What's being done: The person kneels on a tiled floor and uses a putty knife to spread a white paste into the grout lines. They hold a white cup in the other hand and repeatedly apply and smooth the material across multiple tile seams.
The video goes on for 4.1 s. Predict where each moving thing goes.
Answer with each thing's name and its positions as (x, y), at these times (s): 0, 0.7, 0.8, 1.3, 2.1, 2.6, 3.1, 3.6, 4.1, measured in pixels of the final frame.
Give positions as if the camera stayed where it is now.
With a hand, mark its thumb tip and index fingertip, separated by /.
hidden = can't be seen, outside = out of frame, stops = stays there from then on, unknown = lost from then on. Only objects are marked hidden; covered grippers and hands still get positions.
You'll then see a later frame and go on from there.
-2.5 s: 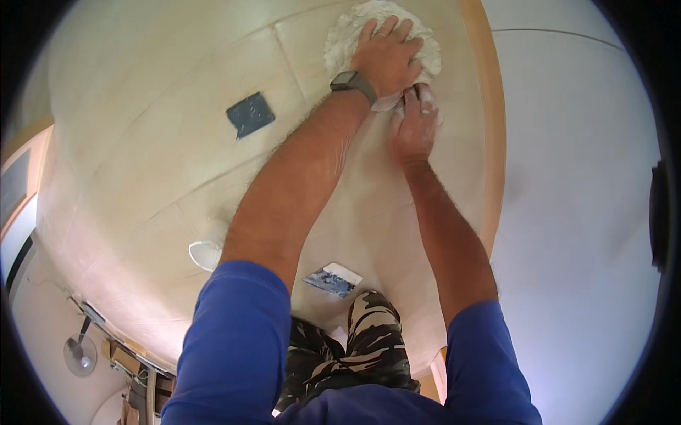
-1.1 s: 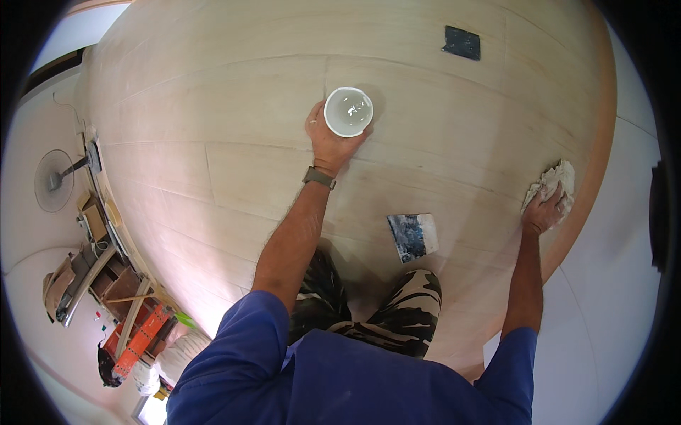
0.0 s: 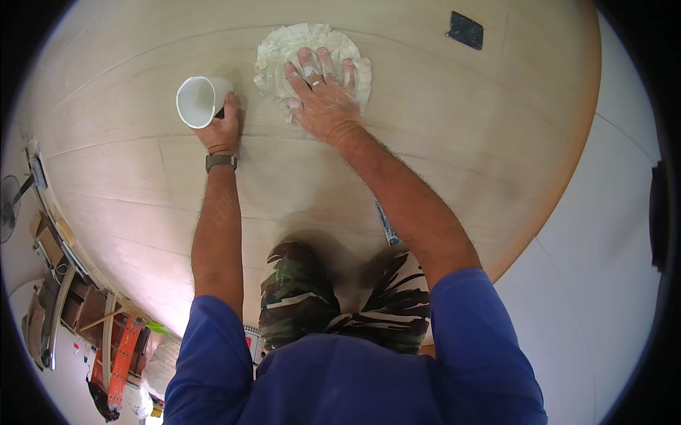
white plastic cup: (202, 101) (208, 104) (205, 105) (209, 100) (202, 86) (213, 99) (205, 101) (210, 99) (211, 98)
dark sandpaper piece: (465, 30) (465, 30) (465, 30) (371, 56) (257, 73) (203, 92) (362, 89) (349, 79) (358, 93)
round off-white rag: (313, 70) (475, 148) stops
left hand: (232, 94)/(218, 90) (244, 102)/(212, 91) (243, 100)/(210, 89) (244, 95)/(213, 85) (244, 94)/(219, 85) (247, 94)/(213, 82) stops
right hand: (302, 101)/(301, 67) (479, 96)/(497, 73) (465, 53)/(478, 30) (367, 53)/(368, 41) (217, 104)/(220, 100) (231, 92)/(220, 81) (361, 119)/(365, 88) (347, 119)/(349, 86) (349, 123)/(356, 92)

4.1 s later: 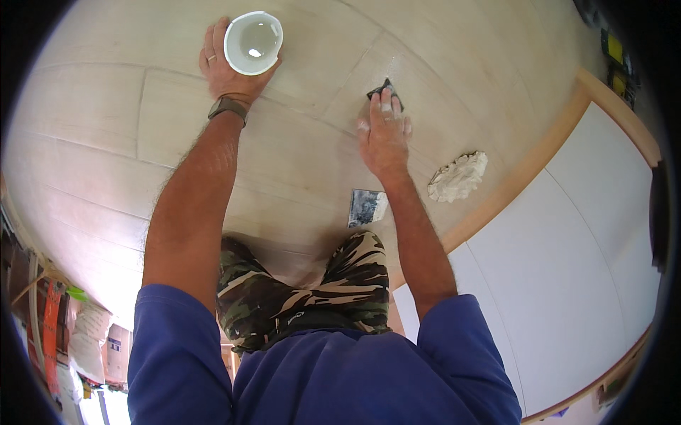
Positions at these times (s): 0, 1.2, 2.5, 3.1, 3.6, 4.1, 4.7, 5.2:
white plastic cup: (253, 42) (251, 41) (241, 44) (247, 53) (246, 51) (244, 51) (228, 53) (231, 50)
dark sandpaper piece: (385, 96) (410, 97) (377, 75) (392, 33) (348, 5) outside (450, 84) (481, 112)
left hand: (277, 49)/(246, 20) (279, 48)/(252, 22) (278, 53)/(246, 23) (278, 52)/(245, 25) (277, 54)/(243, 27) (274, 53)/(234, 24) (261, 56)/(227, 28) (261, 53)/(234, 27)
right hand: (362, 116)/(378, 91) (379, 119)/(395, 93) (354, 111)/(373, 84) (359, 64)/(384, 36) (332, 34)/(352, 6) (334, 21)/outside (432, 96)/(455, 88) (454, 112)/(475, 108)

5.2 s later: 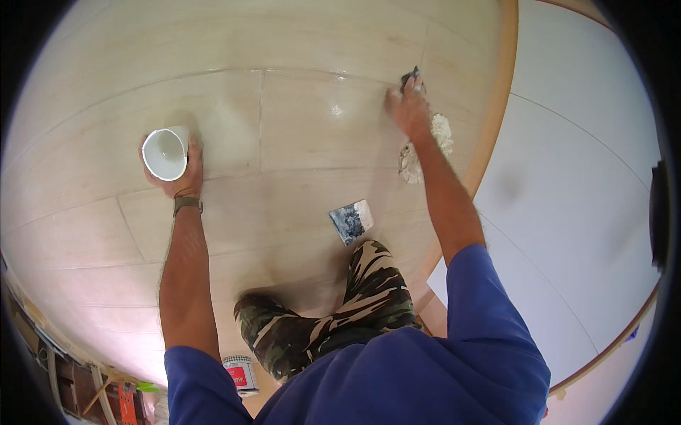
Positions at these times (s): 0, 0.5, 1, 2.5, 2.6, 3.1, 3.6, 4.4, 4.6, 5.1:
white plastic cup: (167, 153) (166, 152) (158, 148) (184, 222) (179, 225) (176, 226) (173, 230) (172, 230) (175, 231) (226, 295)
dark sandpaper piece: (411, 80) (393, 95) (314, 116) (295, 159) (346, 156) (413, 216) (415, 213) (401, 221) (414, 214) (392, 197)
left hand: (192, 142)/(158, 135) (194, 141)/(157, 136) (190, 145)/(172, 139) (208, 216)/(182, 209) (208, 216)/(183, 209) (203, 218)/(185, 211) (201, 219)/(185, 214) (200, 221)/(187, 216) (201, 221)/(188, 218) (254, 283)/(242, 277)
right hand: (385, 95)/(405, 79) (373, 116)/(389, 96) (304, 151)/(309, 123) (285, 182)/(296, 157) (329, 177)/(345, 157) (398, 219)/(413, 211) (404, 228)/(415, 213) (393, 236)/(405, 220) (400, 226)/(413, 210) (377, 212)/(391, 193)

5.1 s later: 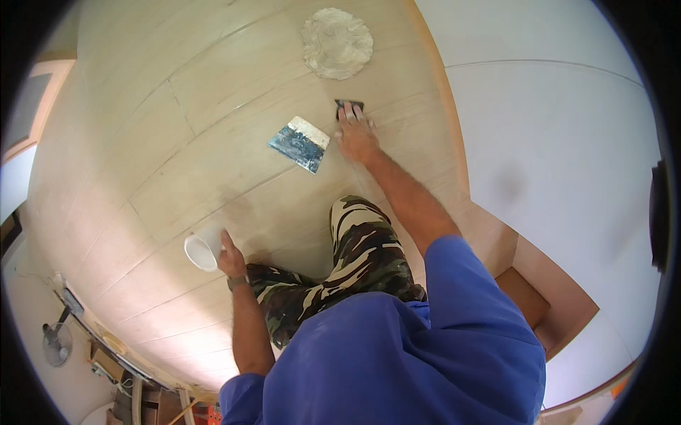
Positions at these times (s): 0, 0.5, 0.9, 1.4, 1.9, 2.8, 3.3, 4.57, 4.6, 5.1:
white plastic cup: (203, 249) (268, 287) (305, 291) (322, 282) (324, 274) (326, 270) (323, 275) (325, 283) (322, 279) (318, 309)
dark sandpaper piece: (349, 109) (351, 106) (394, 81) (391, 53) (387, 27) (384, 30) (377, 18) (395, 203) (380, 220) hidden
left hand: (224, 232)/(222, 234) (293, 271)/(261, 260) (336, 271)/(314, 262) (357, 264)/(332, 259) (358, 253)/(334, 253) (359, 248)/(338, 249) (354, 257)/(334, 255) (345, 289)/(317, 276) (344, 289)/(314, 276) (336, 307)/(305, 301)
right hand: (342, 131)/(347, 107) (354, 126)/(354, 102) (381, 97)/(390, 77) unknown

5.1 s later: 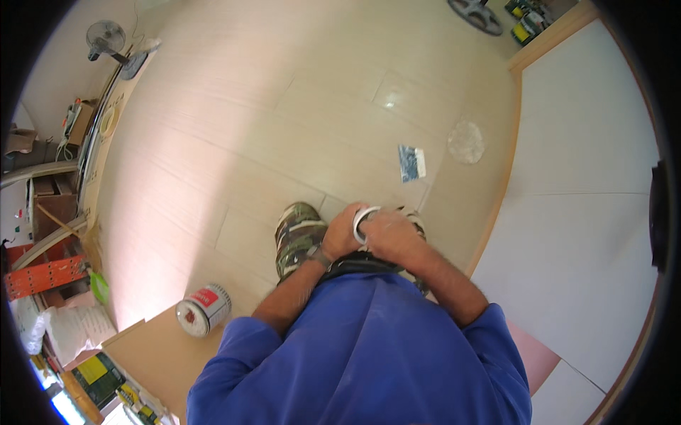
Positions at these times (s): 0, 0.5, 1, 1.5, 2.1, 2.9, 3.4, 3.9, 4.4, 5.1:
white plastic cup: (363, 224) (349, 237) (358, 219) (408, 218) (385, 216) (361, 226) (362, 228) (354, 233) stops
dark sandpaper piece: hidden hidden hidden hidden (459, 222) (438, 222) (437, 229) (434, 230) (441, 234) (425, 237)
left hand: (374, 235)/(366, 208) (356, 247)/(352, 222) (368, 237)/(366, 210) (411, 230)/(412, 207) (391, 232)/(388, 213) (373, 237)/(371, 218) (374, 243)/(370, 224) (366, 249)/(361, 237) stops
right hand: (373, 235)/(372, 230) (351, 248)/(351, 246) (367, 235)/(367, 232) (424, 227)/(420, 216) (455, 229)/(459, 222) (429, 230)/(440, 221) (433, 239)/(444, 231) (435, 237)/(441, 236) (442, 235)/(446, 231) (424, 237)/(425, 236)

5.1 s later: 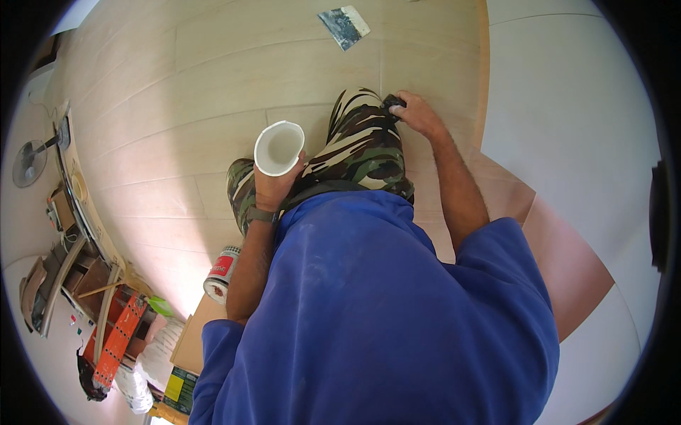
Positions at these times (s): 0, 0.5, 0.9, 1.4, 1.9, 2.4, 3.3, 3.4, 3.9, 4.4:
white plastic cup: (279, 148) (274, 157) (276, 151) (280, 143) (278, 146) (278, 146) (283, 136) (284, 135) (289, 131) (286, 135)
dark sandpaper piece: (394, 105) (428, 87) (416, 98) (415, 101) (418, 96) (418, 96) (442, 61) (443, 61) (454, 58) (409, 74)
left hand: (304, 158)/(293, 148) (304, 159)/(292, 149) (306, 154)/(295, 147) (307, 148)/(297, 139) (306, 149)/(296, 141) (304, 150)/(294, 135) (307, 141)/(297, 121) (310, 139)/(299, 119) stops
right hand: (392, 106)/(395, 103) (421, 96)/(429, 86) (406, 109)/(416, 95) (416, 100)/(425, 92) (420, 127)/(422, 127) (413, 122)/(424, 107) (430, 70)/(442, 62) (426, 71)/(438, 60) (426, 70)/(440, 59) (403, 95)/(410, 76)

